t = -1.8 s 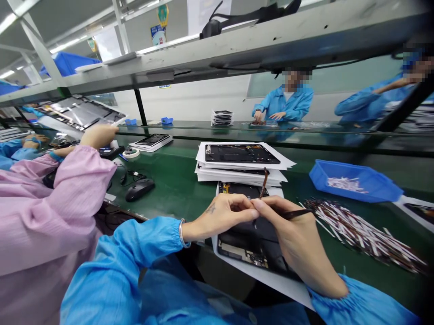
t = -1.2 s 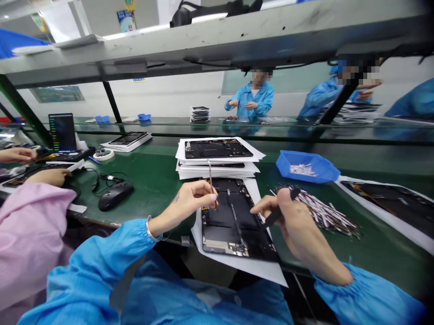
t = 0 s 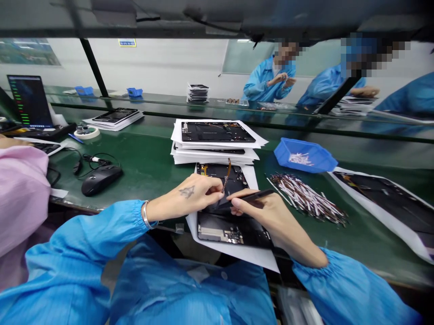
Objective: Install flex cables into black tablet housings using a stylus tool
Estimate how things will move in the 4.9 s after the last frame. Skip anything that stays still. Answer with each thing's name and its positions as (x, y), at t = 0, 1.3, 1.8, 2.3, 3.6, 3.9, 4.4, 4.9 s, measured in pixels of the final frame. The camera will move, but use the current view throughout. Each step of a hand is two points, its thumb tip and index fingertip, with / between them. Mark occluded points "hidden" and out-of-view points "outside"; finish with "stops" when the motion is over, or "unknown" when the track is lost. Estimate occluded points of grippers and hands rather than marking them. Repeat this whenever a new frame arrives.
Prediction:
black tweezers (stylus tool): (248, 198) (248, 192) (246, 192) (231, 193) (224, 192) (224, 192) (225, 192) (221, 191)
thin copper flex cable: (227, 176) (214, 192) stops
left hand: (222, 196)/(216, 201) (201, 180)/(204, 181) (199, 192)/(202, 193) (187, 210)/(197, 210) (188, 210)/(199, 209) (187, 211)/(198, 210) (186, 211)/(200, 209) (195, 207)/(196, 210)
right hand: (229, 199)/(228, 204) (231, 192)/(230, 194) (232, 190)/(230, 193) (219, 191)/(222, 200) (211, 192)/(216, 202) (211, 192)/(215, 202) (211, 191)/(215, 200) (210, 189)/(211, 197)

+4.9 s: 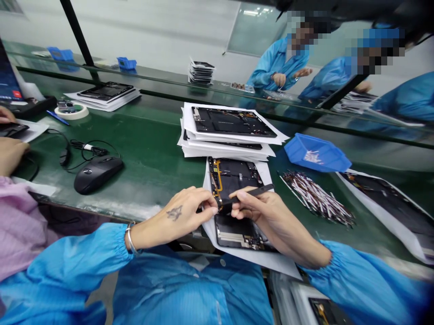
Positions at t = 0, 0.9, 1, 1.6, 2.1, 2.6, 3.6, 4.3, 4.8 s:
left hand: (213, 209)/(213, 212) (208, 215)/(207, 222) (208, 214)/(208, 222) (211, 217)/(206, 224) (202, 210)/(213, 207) stops
right hand: (236, 193)/(232, 199) (226, 200)/(226, 208) (226, 200)/(225, 208) (225, 202)/(227, 210) (232, 195)/(235, 201) (231, 196)/(236, 203) (229, 197)/(232, 203) stops

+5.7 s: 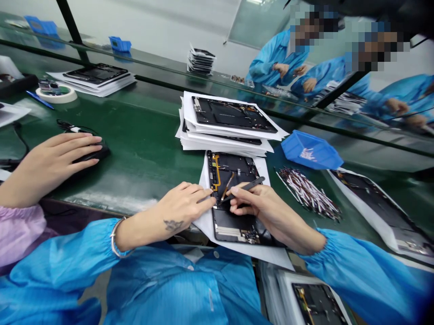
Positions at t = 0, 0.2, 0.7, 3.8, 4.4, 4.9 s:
left hand: (203, 206)/(214, 202) (203, 207)/(213, 203) (208, 207)/(212, 205) (263, 53)/(248, 50) (260, 211)/(285, 206) (255, 204)/(275, 200)

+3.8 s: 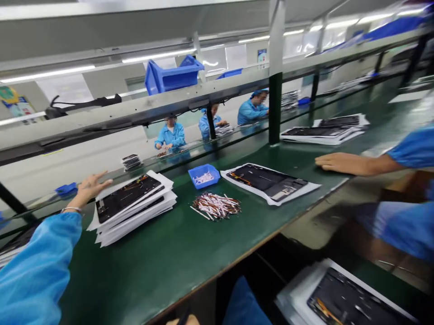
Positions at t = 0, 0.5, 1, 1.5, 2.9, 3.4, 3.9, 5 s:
black tweezers (stylus tool): hidden hidden hidden hidden (273, 232) (266, 245) (256, 263) (240, 247)
black tablet housing on white sheet: (267, 181) (267, 181) (267, 181) (262, 179) (276, 203) (258, 282) (158, 253) (164, 247)
left hand: (117, 179)/(116, 178) (183, 264)/(195, 243) (181, 258)/(192, 241) (182, 258)/(193, 241) (261, 195)/(259, 201) (224, 289)/(233, 251) (136, 263)/(141, 252) (215, 209)/(216, 208)

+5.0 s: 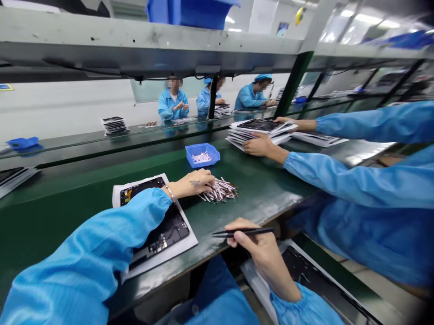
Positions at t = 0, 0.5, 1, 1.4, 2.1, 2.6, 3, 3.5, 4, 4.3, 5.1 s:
black tweezers (stylus tool): (243, 232) (243, 233) (243, 227) (198, 193) (148, 196) (149, 191) (145, 200) (151, 193) (149, 199) (149, 198) (154, 188)
thin copper flex cable: hidden hidden (193, 167) (171, 176) (125, 193) (122, 190) (126, 186) (129, 209) (128, 210) (124, 197) (138, 181)
left hand: (212, 189)/(212, 188) (216, 182)/(213, 184) (196, 170)/(194, 175) (130, 180)/(129, 187) (123, 192)/(130, 188) (120, 198)/(132, 192) (126, 206)/(138, 198) (119, 216)/(123, 221) (119, 215)/(118, 222) (123, 207)/(130, 203) (110, 283)/(118, 291)
right hand: (232, 230)/(226, 229) (231, 232)/(225, 231) (238, 223)/(227, 226) (157, 179)/(160, 187) (133, 205)/(140, 209) (134, 200)/(139, 203) (131, 205)/(142, 212) (138, 203)/(144, 208) (135, 216)/(140, 214) (135, 210)/(145, 212) (138, 197)/(148, 199)

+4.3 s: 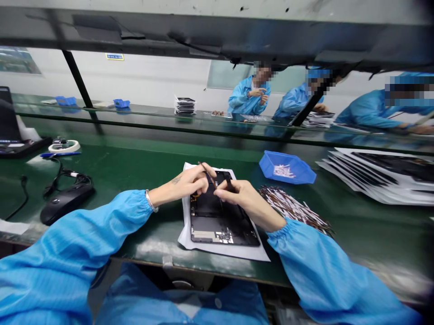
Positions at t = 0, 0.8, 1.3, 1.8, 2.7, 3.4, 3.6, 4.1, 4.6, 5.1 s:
black tweezers (stylus tool): (230, 186) (241, 180) (237, 179) (226, 189) (234, 199) (226, 200) (226, 201) (223, 205) (226, 201) (223, 206)
thin copper flex cable: (208, 175) (231, 167) (228, 169) (212, 172) (194, 174) (199, 187) (200, 190) (201, 192) (200, 200) (200, 200)
left hand: (204, 183)/(209, 182) (182, 238)/(184, 248) (212, 188)/(209, 189) (218, 186)/(210, 191) (204, 194)/(200, 198) (202, 210)/(199, 213) (202, 211)/(200, 214) (201, 215)/(201, 218) (199, 206)/(197, 210) (186, 219)/(200, 219)
right hand: (214, 191)/(219, 196) (224, 181)/(227, 186) (220, 184)/(226, 191) (211, 194)/(215, 201) (223, 183)/(215, 195) (209, 205)/(212, 210) (209, 206)/(212, 210) (208, 209)/(209, 212) (214, 202)/(216, 207) (212, 205)/(217, 211)

